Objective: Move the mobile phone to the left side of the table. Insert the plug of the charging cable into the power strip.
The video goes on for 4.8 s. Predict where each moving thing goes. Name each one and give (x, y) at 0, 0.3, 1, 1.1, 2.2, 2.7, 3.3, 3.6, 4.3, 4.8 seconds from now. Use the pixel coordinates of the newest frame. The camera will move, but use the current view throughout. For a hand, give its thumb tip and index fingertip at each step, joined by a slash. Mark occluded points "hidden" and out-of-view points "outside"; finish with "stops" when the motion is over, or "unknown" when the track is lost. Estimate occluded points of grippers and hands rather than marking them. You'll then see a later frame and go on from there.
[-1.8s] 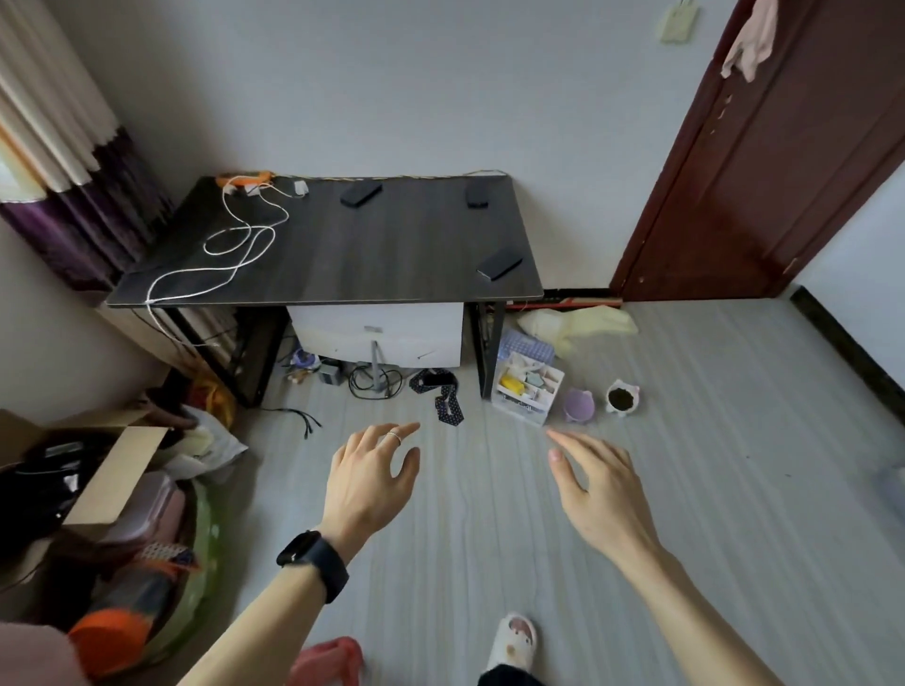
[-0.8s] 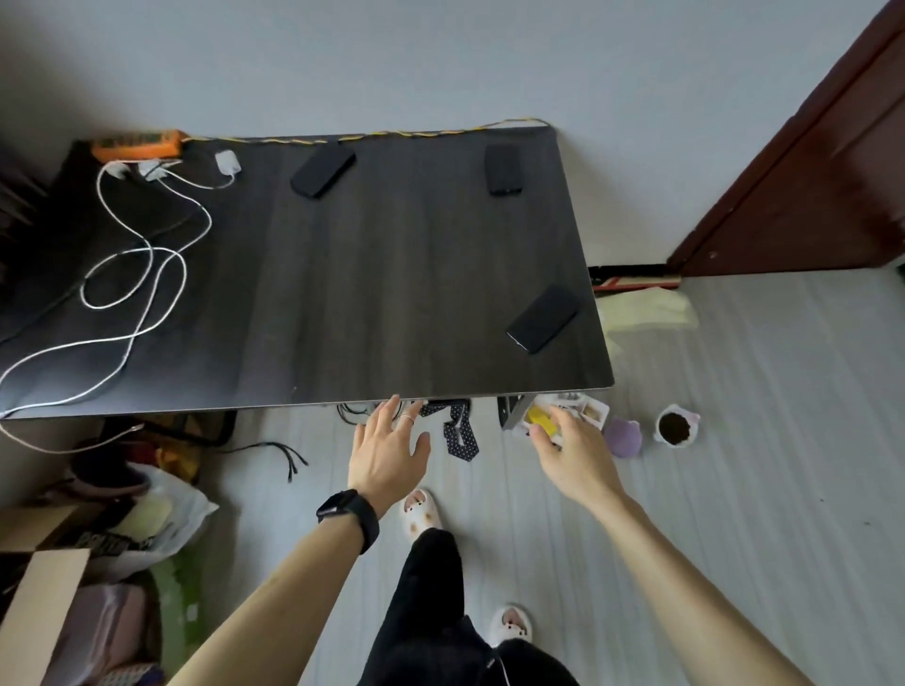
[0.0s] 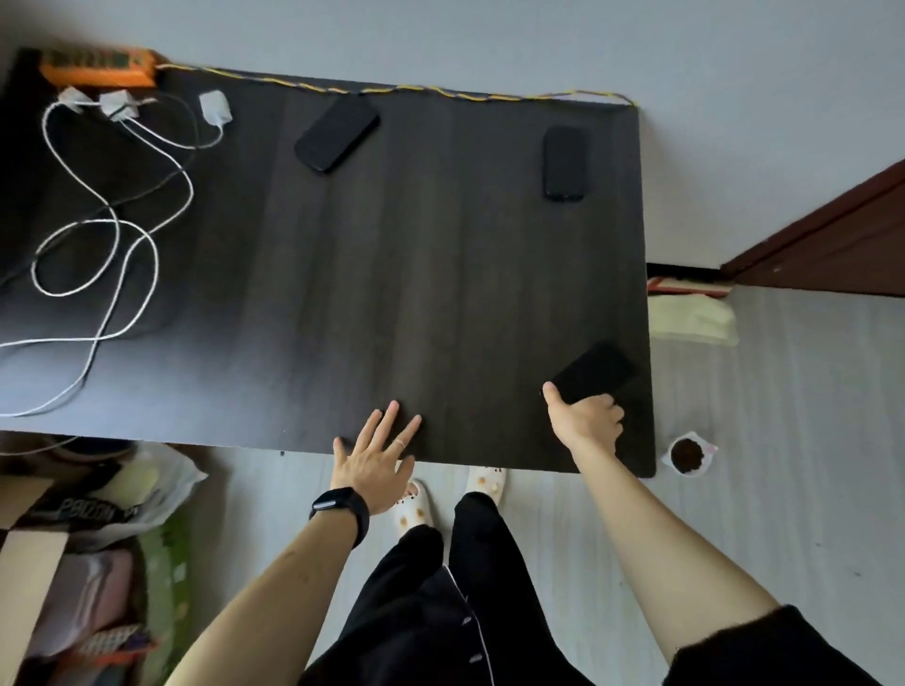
dark blue smartphone: (591, 373) (589, 374) (468, 403) (417, 409) outside outside (54, 375) (63, 353) (101, 350) (113, 361)
tangled white charging cables: (113, 269) (113, 269) (113, 269) (113, 269) (113, 269) (113, 269) (162, 247) (211, 243) (230, 234) (235, 239)
left hand: (410, 457)/(413, 413) (415, 456)/(414, 412) (383, 437)/(381, 426) (350, 431)/(353, 424) outside outside outside (8, 357)/outside (45, 358)/(25, 319) (28, 329)/(36, 304)
right hand: (548, 387)/(599, 404) (555, 387)/(605, 404) (480, 412)/(486, 420) (427, 419)/(429, 424) (25, 418)/(51, 403) outside (169, 314)/(183, 300) (213, 313)/(235, 263) (180, 329)/(191, 292) (173, 331)/(199, 302)

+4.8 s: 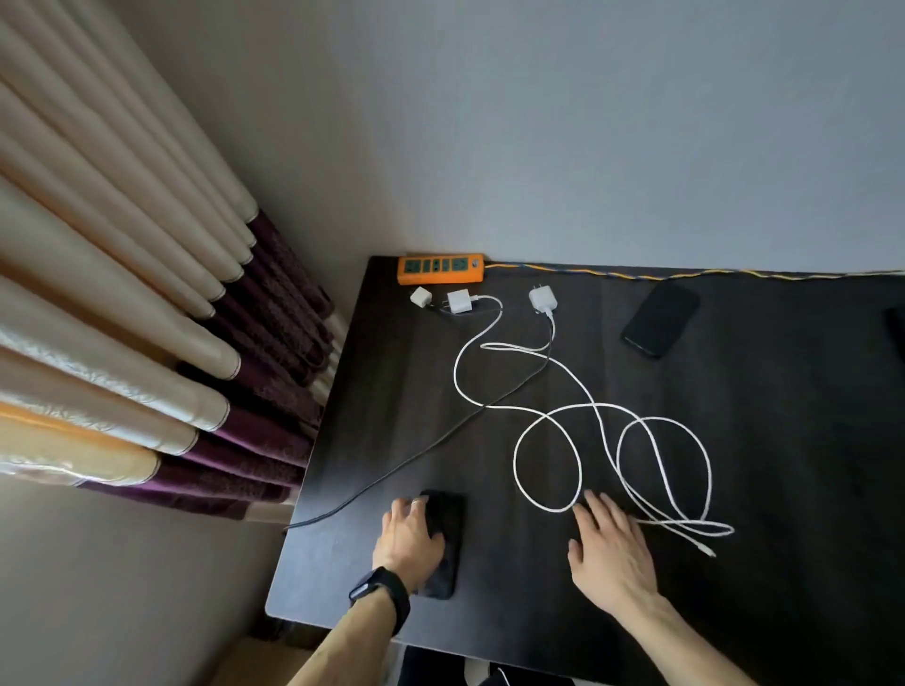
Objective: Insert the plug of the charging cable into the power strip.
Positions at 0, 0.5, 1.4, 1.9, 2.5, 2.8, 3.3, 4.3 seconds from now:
black charging cable with white plug: (424, 451) (447, 439) (413, 396) (426, 421) (429, 450) (433, 439) (395, 376) (360, 334)
left hand: (437, 533)/(424, 498) (436, 457)/(436, 431) (370, 415)/(364, 428) (419, 359)/(422, 362) (384, 437)/(395, 432) (405, 351)/(409, 357) (396, 298)/(390, 296) (404, 262)/(402, 259)
right hand: (570, 540)/(574, 500) (508, 554)/(518, 512) (510, 290)/(493, 291) (423, 424)/(412, 427) (435, 387)/(423, 383) (422, 392)/(407, 396) (430, 350)/(445, 341) (457, 360)/(480, 326)

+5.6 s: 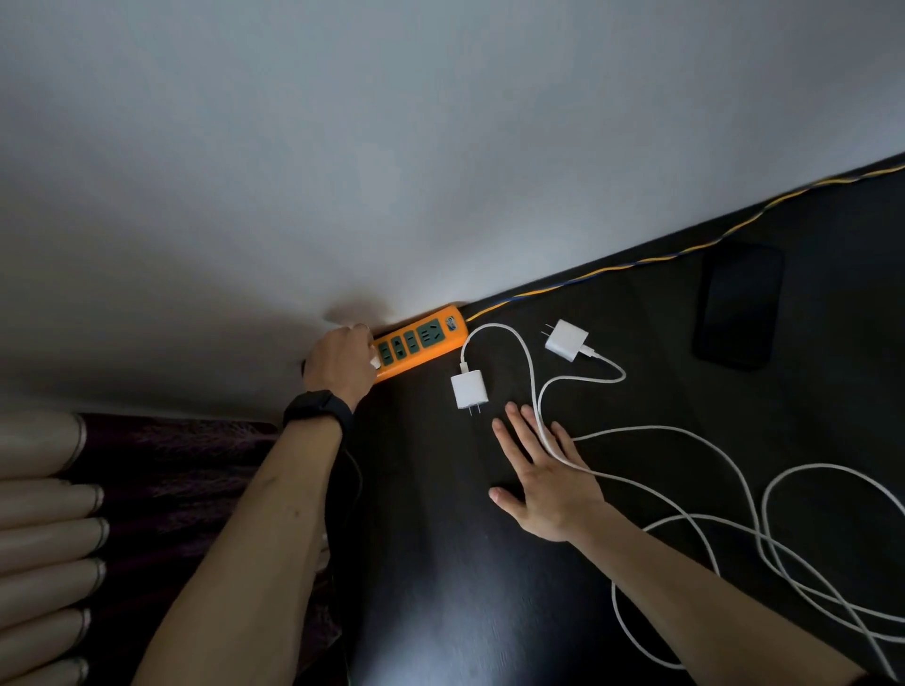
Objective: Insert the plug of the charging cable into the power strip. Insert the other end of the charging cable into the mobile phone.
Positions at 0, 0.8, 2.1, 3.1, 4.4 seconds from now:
black charging cable with white plug: (356, 474) (353, 463) (338, 584) outside outside
left hand: (370, 346)/(364, 344) (359, 351)/(359, 342) (337, 638)/(334, 624) outside outside
right hand: (491, 485)/(497, 417) (491, 488)/(498, 418) (317, 522)/(325, 537) (395, 559)/(403, 569) outside

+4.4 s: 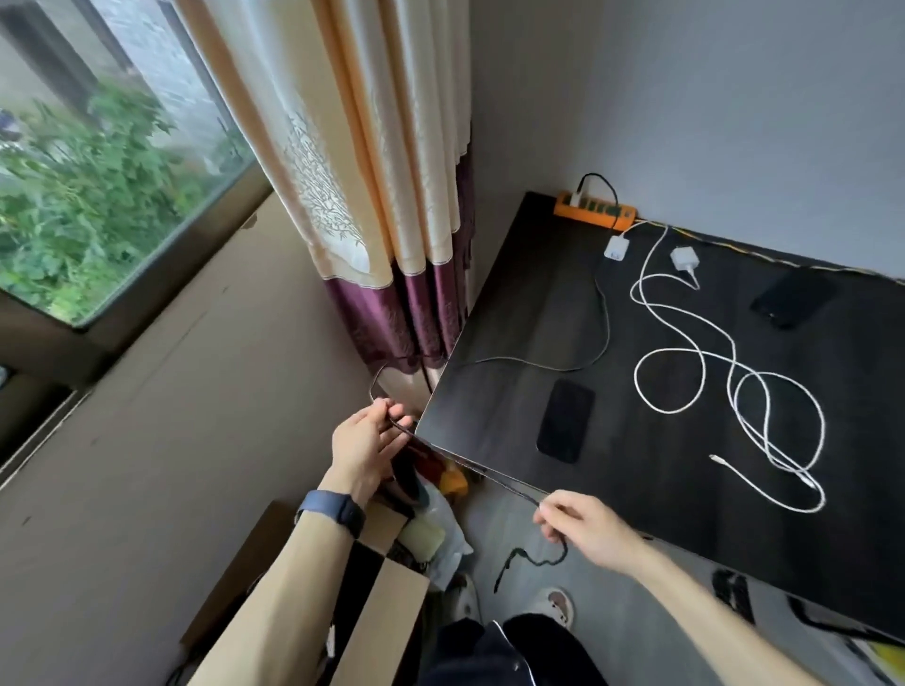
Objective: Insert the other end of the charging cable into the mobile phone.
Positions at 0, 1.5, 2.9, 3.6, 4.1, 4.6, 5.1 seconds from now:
black charging cable with white plug: (460, 461) (485, 498) (540, 472) (560, 490) (596, 487) (631, 480) (636, 494)
left hand: (384, 398)/(390, 401) (454, 488)/(438, 491) (536, 477)/(534, 484) (567, 474)/(571, 488) (604, 480)/(601, 491) (633, 487)/(628, 494) (634, 502)/(626, 505)
right hand: (544, 510)/(541, 530) (536, 520)/(548, 533) (557, 467)/(562, 462) (597, 461)/(602, 469) (628, 455)/(627, 462) (656, 459)/(666, 440) (646, 480)/(641, 486)

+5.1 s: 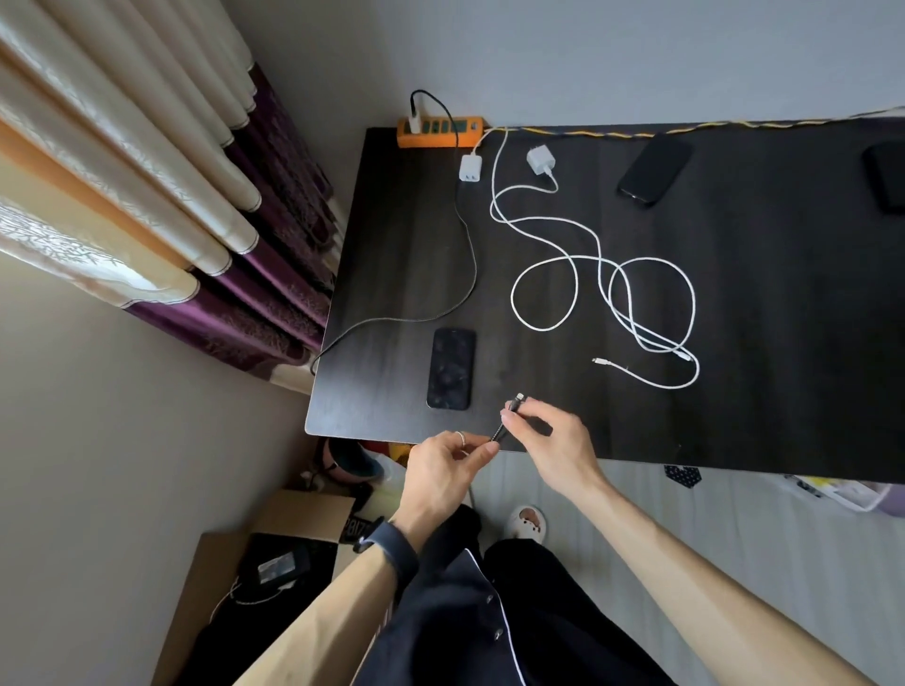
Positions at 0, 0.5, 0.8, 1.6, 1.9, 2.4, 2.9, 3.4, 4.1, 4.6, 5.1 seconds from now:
dark blue smartphone: (451, 368) (453, 361) (455, 358) (453, 350) (448, 324) (435, 300) (417, 292) (433, 293) (427, 295) (412, 278) (413, 274)
black charging cable with white plug: (498, 433) (487, 463) (500, 457) (359, 310) (351, 311) (348, 309) (344, 307) (345, 297) (339, 300) stops
left hand: (495, 442)/(492, 446) (466, 380)/(431, 361) (474, 388)/(454, 345) (468, 340)/(440, 331) (435, 315)/(411, 311) (423, 293)/(429, 279) (408, 272)/(427, 290) (425, 267)/(437, 289) (419, 271)/(424, 284) (411, 265)/(402, 246) (422, 267)/(400, 240)
right hand: (505, 415)/(503, 423) (535, 399)/(526, 405) (538, 405)/(530, 412) (462, 369)/(472, 376) (475, 334)/(481, 359) (470, 337)/(457, 348) (493, 317)/(460, 325) (473, 319)/(475, 320) (462, 326)/(460, 339) stops

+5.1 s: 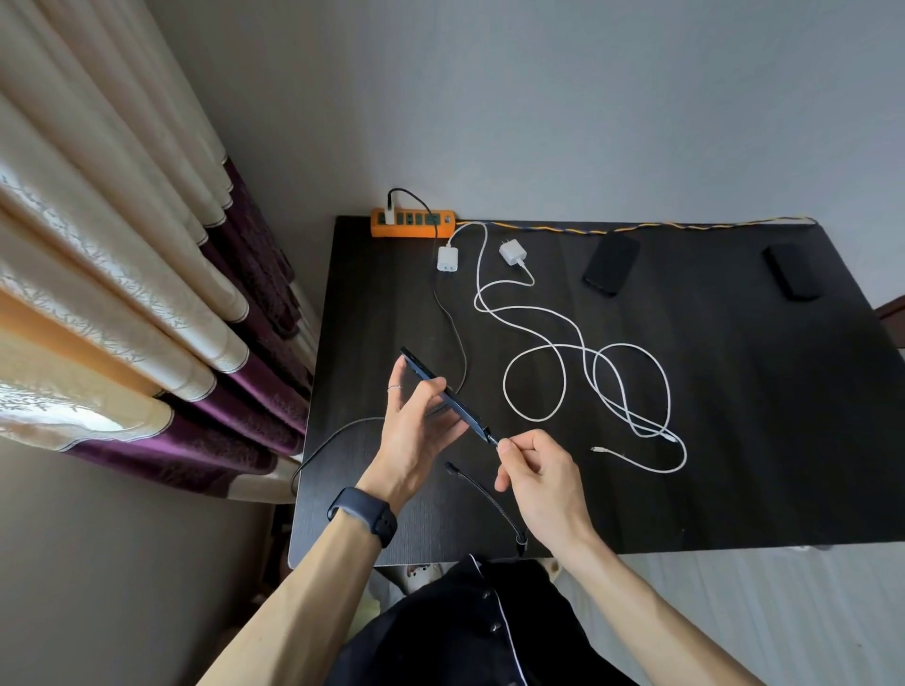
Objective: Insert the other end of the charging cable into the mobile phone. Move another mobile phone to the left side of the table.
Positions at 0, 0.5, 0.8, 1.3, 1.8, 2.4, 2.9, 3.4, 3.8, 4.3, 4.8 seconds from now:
dark blue smartphone: (448, 397) (438, 432) (419, 457) (352, 487) (368, 482) (364, 477) (364, 476) (366, 462) hidden hidden hidden
left hand: (453, 387)/(422, 356) (439, 428)/(420, 390) (410, 460)/(405, 429) (387, 499)/(332, 473) (393, 496)/(341, 462) (389, 508)/(354, 467) (390, 506)/(352, 465) (484, 409)/(471, 370) (626, 321)/(619, 286) (638, 304)/(619, 278) (627, 290)/(610, 262)
right hand: (504, 442)/(500, 457) (471, 456)/(463, 471) (439, 493)/(439, 487) (433, 529)/(435, 520) (483, 547)/(487, 486) (495, 542)/(490, 485) (493, 538)/(488, 486) (583, 407)/(577, 397) (759, 304)/(754, 294) (689, 361)/(698, 336) (683, 367)/(694, 340)

